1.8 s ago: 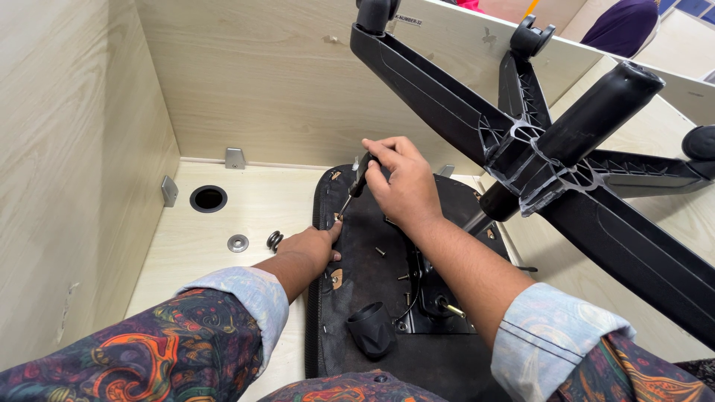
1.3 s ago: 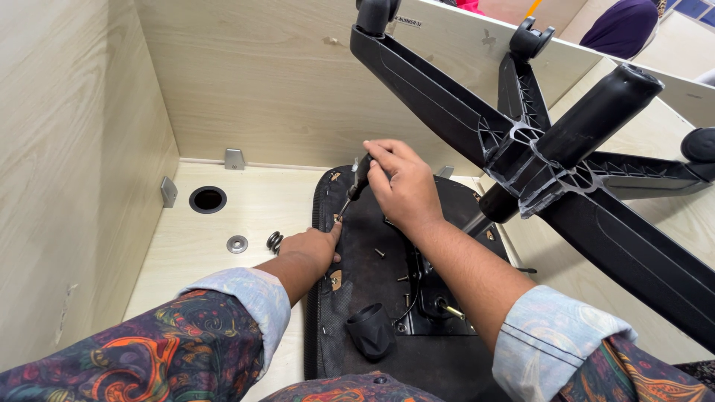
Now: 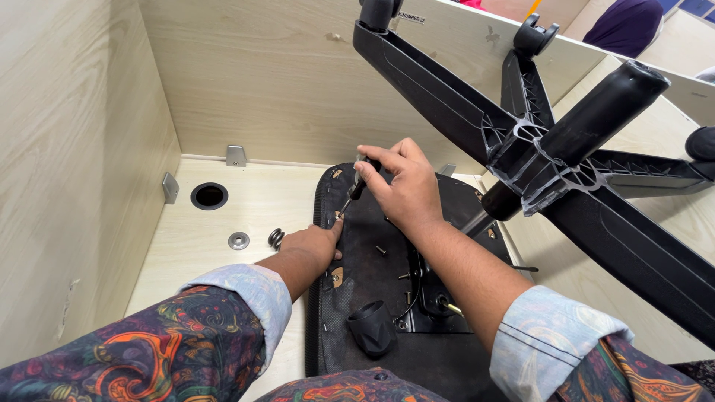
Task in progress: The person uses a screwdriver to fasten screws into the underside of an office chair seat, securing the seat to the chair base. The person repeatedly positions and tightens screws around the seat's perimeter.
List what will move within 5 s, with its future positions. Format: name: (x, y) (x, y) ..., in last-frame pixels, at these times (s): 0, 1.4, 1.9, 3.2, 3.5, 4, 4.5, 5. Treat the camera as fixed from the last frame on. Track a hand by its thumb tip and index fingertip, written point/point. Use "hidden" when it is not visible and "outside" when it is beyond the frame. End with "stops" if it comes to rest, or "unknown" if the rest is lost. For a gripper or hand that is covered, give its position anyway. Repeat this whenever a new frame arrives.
right hand: (361, 168)/(362, 151) (361, 168)/(362, 150) (367, 166)/(366, 152) (366, 164)/(363, 158) (367, 171)/(370, 148) (369, 169)/(359, 140) (360, 166)/(364, 133) (359, 167)/(373, 153)

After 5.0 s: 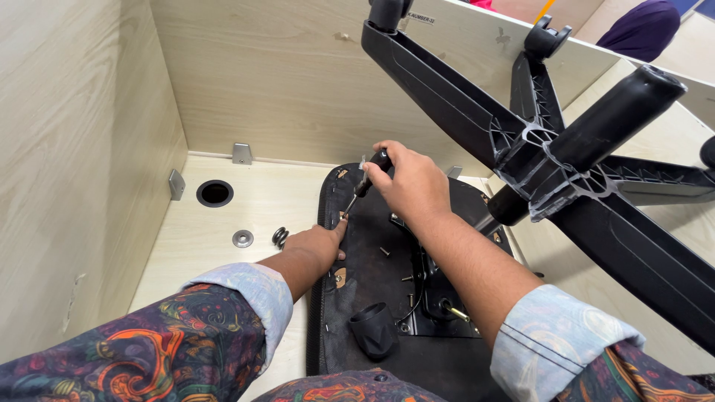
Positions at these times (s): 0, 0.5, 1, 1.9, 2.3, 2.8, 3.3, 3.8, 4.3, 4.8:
black-handled screwdriver: (366, 181) (435, 204) (486, 249) (476, 260) (469, 255) (468, 255) (472, 259) (473, 264) (468, 266) (457, 264)
small metal screw: (384, 250) (384, 250) (391, 249) (404, 247) (392, 244) (387, 246) (389, 250) (386, 256) (384, 263) (379, 267)
left hand: (343, 252)/(346, 218) (342, 249)/(346, 227) (383, 258)/(405, 252) (399, 260)/(398, 252) (392, 251)/(391, 239) (386, 254)/(387, 243) (389, 257)/(390, 247) (386, 264)/(389, 256) (381, 267)/(388, 257) (375, 274)/(384, 260)
right hand: (366, 167)/(380, 153) (445, 209)/(460, 192) (501, 263)/(519, 245) (491, 274)/(505, 252) (488, 267)/(502, 244) (490, 263)/(503, 241) (498, 263)/(514, 246) (500, 268)/(514, 251) (494, 271)/(505, 250) (485, 269)/(486, 237)

